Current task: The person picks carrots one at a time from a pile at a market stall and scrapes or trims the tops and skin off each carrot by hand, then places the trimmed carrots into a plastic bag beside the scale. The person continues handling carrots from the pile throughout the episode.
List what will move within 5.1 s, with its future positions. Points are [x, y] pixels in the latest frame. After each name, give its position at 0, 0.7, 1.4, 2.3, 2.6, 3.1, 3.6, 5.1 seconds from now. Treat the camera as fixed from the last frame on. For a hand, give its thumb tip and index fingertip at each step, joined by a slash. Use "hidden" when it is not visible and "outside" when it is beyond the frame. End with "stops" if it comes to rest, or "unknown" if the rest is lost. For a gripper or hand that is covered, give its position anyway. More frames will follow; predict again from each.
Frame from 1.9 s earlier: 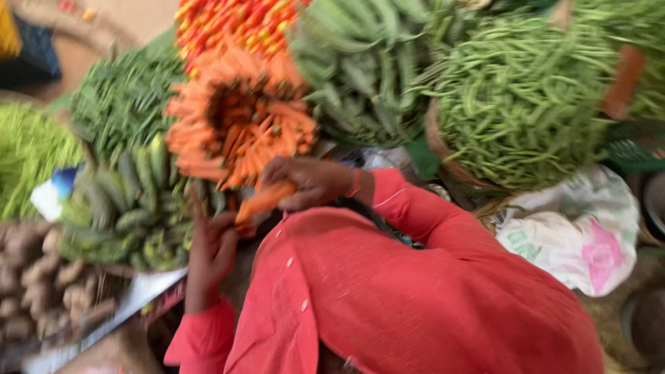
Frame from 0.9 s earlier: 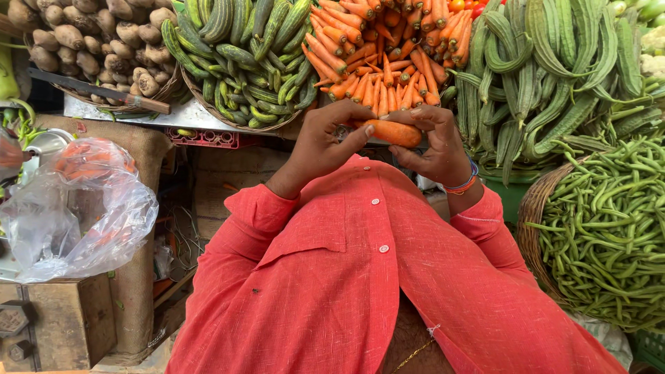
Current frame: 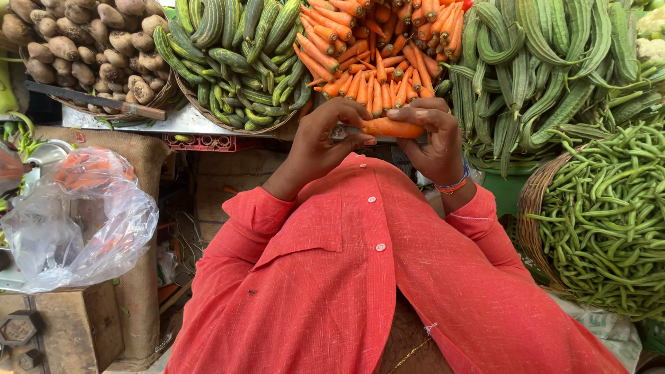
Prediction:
thick orange carrot: [392, 128] [386, 125] [424, 74] [432, 64] stops
left hand: [371, 141]/[360, 120] [327, 93]/[329, 70] [340, 123]/[339, 95] [262, 235]/[255, 234] [263, 204]/[256, 202] [271, 164]/[269, 162] [325, 80]/[326, 91] [275, 147]/[277, 148]
right hand: [392, 134]/[418, 114] [390, 134]/[415, 105] [422, 81]/[448, 57] [387, 92]/[393, 81] [403, 110]/[395, 114] [404, 127]/[410, 116] [392, 133]/[390, 117] [365, 96]/[373, 88]

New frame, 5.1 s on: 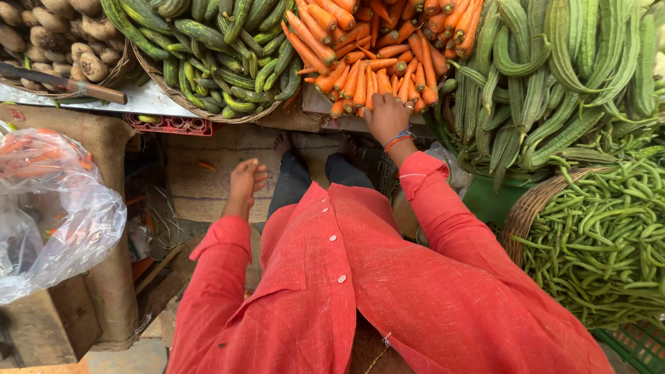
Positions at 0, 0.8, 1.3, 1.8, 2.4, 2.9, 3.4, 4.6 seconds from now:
tapered orange carrot: hidden hidden [393, 50] [377, 78] [373, 83] [392, 50] stops
left hand: [258, 155]/[260, 153] [243, 181]/[243, 178] [252, 159]/[252, 156] [260, 157]/[260, 154] [261, 166]/[261, 162] [260, 168]/[259, 165] [258, 173]/[258, 170] [255, 182]/[251, 178]
right hand: [364, 106]/[374, 98] [381, 53]/[378, 43] [398, 52]/[399, 40] [388, 63]/[380, 57] [410, 61]/[403, 64] [399, 59]/[404, 46] [382, 102]/[398, 88] [375, 107]/[390, 94]

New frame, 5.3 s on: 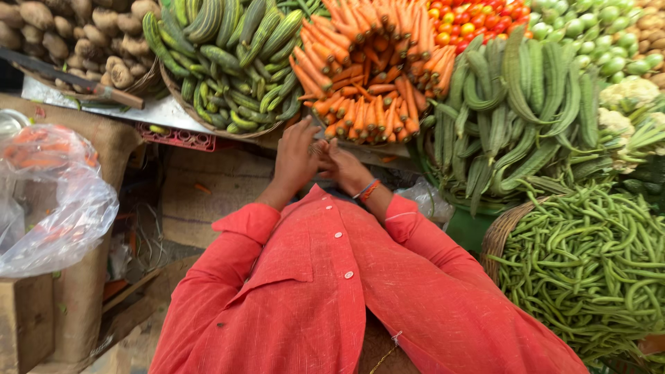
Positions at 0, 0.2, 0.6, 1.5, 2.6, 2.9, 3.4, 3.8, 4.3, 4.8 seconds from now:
clear plastic bag of carrots: [52, 197] [52, 197] [52, 197] [52, 197] [19, 201] outside [11, 207] [10, 196] [32, 200] [28, 202]
left hand: [317, 146]/[316, 129] [339, 155]/[337, 126] [324, 163]/[315, 145] [120, 256]/[112, 250] outside outside outside outside outside outside
right hand: [330, 138]/[314, 145] [366, 110]/[329, 113] [401, 108]/[358, 107] [171, 211]/[166, 206] outside outside outside outside outside outside

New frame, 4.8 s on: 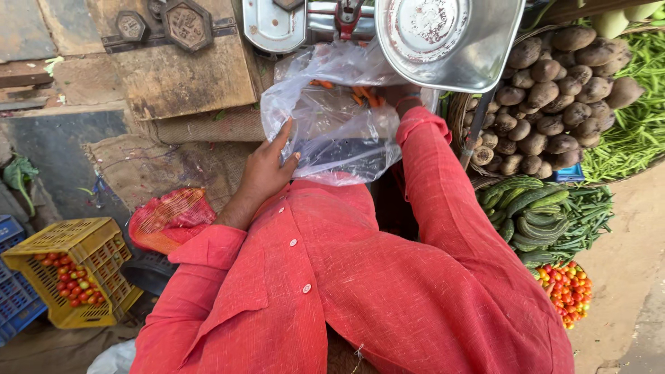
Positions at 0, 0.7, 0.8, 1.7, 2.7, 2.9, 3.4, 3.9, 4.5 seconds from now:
bunch of carrots: hidden [374, 108] [372, 109] [369, 114] [314, 152] [304, 162] [318, 193] [378, 287] [430, 356]
stout orange carrot: hidden hidden hidden hidden [327, 172] [323, 186] [356, 221] [403, 322] outside
long thin orange carrot: hidden hidden hidden hidden hidden [286, 140] [305, 176] [364, 275] [434, 340]
left hand: [298, 157]/[288, 115] [293, 162]/[283, 120] [290, 162]/[279, 122] [283, 162]/[271, 120] [308, 165]/[324, 134] [313, 174]/[330, 150] [324, 216]/[340, 190] [388, 301]/[391, 286] [431, 368]/[438, 354]
right hand: [352, 82]/[373, 57] [345, 102]/[368, 86] [342, 99]/[374, 84] [346, 95]/[366, 83] [304, 183]/[319, 126] [304, 188]/[312, 143] [342, 214]/[348, 195] [388, 318]/[403, 301] outside/[450, 373]

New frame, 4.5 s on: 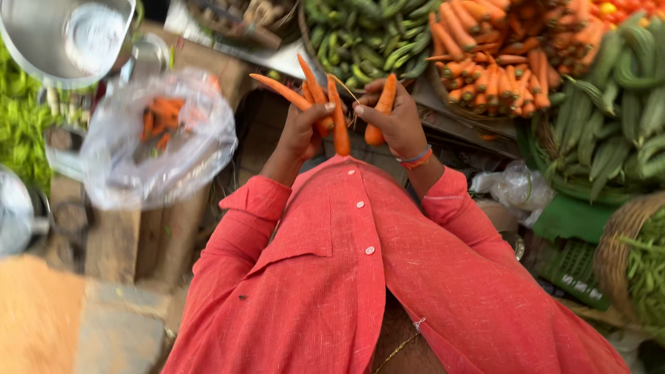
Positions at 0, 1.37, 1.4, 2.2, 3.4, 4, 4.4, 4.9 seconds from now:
bunch of carrots: [321, 106] [308, 80] [308, 78] [319, 76] [318, 68] [313, 61] [306, 55] [308, 57]
stout orange carrot: [381, 109] [359, 88] [360, 87] [377, 93] [377, 96] [356, 97] [369, 96] [374, 98]
slender orange carrot: [339, 116] [310, 104] [310, 103] [319, 103] [322, 101] [322, 88] [317, 82] [317, 82]
long thin orange carrot: [286, 93] [295, 48] [294, 46] [301, 42] [295, 39] [282, 31] [273, 30] [274, 30]
left hand: [330, 109]/[332, 96] [314, 101]/[322, 81] [315, 100]/[323, 79] [325, 101]/[332, 82] [327, 93]/[333, 76] [320, 77]/[331, 57] [316, 70]/[322, 50] [316, 71]/[322, 51]
right hand: [360, 111]/[369, 90] [344, 98]/[353, 76] [345, 97]/[354, 76] [356, 94]/[372, 71] [359, 96]/[371, 77] [333, 109]/[352, 73] [343, 107]/[364, 74] [351, 106]/[370, 74]

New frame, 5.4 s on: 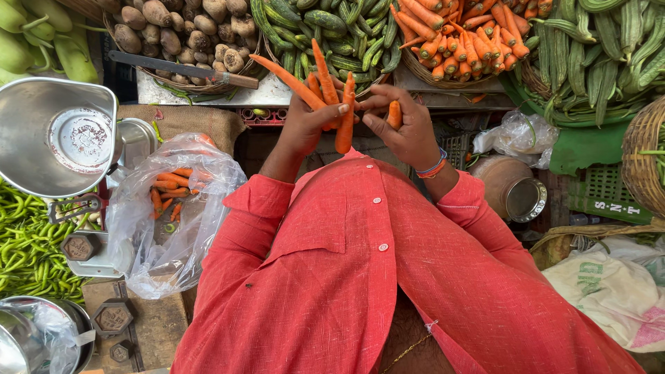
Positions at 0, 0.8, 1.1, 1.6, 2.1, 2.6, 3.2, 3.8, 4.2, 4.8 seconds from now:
bunch of carrots: [326, 93] [327, 99] [329, 86] [392, 52] [425, 67] [424, 59] [412, 29] [405, 57] [399, 61] [469, 28]
stout orange carrot: [395, 114] [423, 98] [456, 68] [500, 49] [482, 19] [473, 16] stops
slender orange carrot: [346, 115] [343, 120] [348, 108] [414, 69] [447, 79] [451, 68] [480, 51] [475, 35] [481, 38] hidden
long thin orange carrot: [291, 83] [297, 86] [300, 76] [364, 46] [402, 69] [400, 61] [398, 27] [389, 55] [384, 60] [462, 11]
left hand: [343, 107]/[340, 84] [349, 114]/[341, 92] [353, 97]/[342, 77] [417, 59]/[401, 44] [449, 69]/[429, 59] [450, 57]/[428, 45] [451, 32]/[423, 17] [434, 55]/[409, 48] [428, 60]/[404, 55] [492, 40]/[467, 14]
right hand: [367, 118]/[374, 87] [440, 62]/[427, 51] [459, 69]/[450, 55] [492, 61]/[495, 43] [467, 30]/[475, 7] [465, 46]/[459, 32] [495, 66]/[480, 58] [469, 41]/[471, 32] [473, 49]/[484, 28] [493, 45]/[475, 38]

